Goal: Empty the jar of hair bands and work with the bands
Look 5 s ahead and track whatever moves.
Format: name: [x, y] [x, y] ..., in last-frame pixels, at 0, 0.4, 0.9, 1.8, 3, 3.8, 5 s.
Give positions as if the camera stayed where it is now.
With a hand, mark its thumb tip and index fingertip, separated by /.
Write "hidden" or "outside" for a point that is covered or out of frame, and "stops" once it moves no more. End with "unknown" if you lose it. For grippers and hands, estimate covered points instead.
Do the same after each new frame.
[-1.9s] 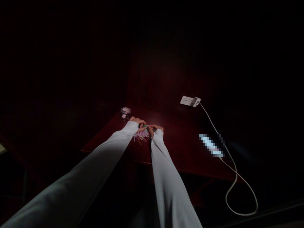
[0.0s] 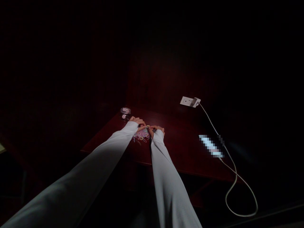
pink hair band chain: [148, 126] [147, 126] [151, 127] [149, 128] [160, 128] [160, 128] [156, 130]
left hand: [145, 126]/[144, 127] [144, 126]/[143, 127] [144, 125]/[143, 126] [143, 127]/[143, 128] [142, 125]/[141, 127] [141, 123]/[140, 125] [138, 123]/[137, 124]
right hand: [149, 128]/[149, 128] [149, 128]/[148, 129] [152, 127]/[151, 127] [149, 129]/[148, 129] [163, 128]/[162, 129] [162, 128]/[161, 128] [158, 129]/[157, 130]

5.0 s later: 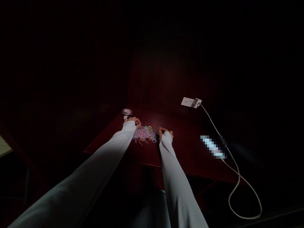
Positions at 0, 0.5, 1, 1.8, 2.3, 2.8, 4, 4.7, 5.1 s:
pink hair band chain: [158, 130] [158, 131] [157, 131] [157, 131] [149, 126] stops
left hand: [140, 124]/[139, 125] [141, 126]/[139, 127] [142, 125]/[140, 126] [142, 123]/[141, 125] [147, 125]/[146, 126] [148, 126]/[147, 128] stops
right hand: [160, 130]/[158, 131] [159, 130]/[158, 130] [159, 130]/[158, 131] [159, 130]/[158, 131] [149, 127]/[149, 127] [150, 128]/[149, 129] stops

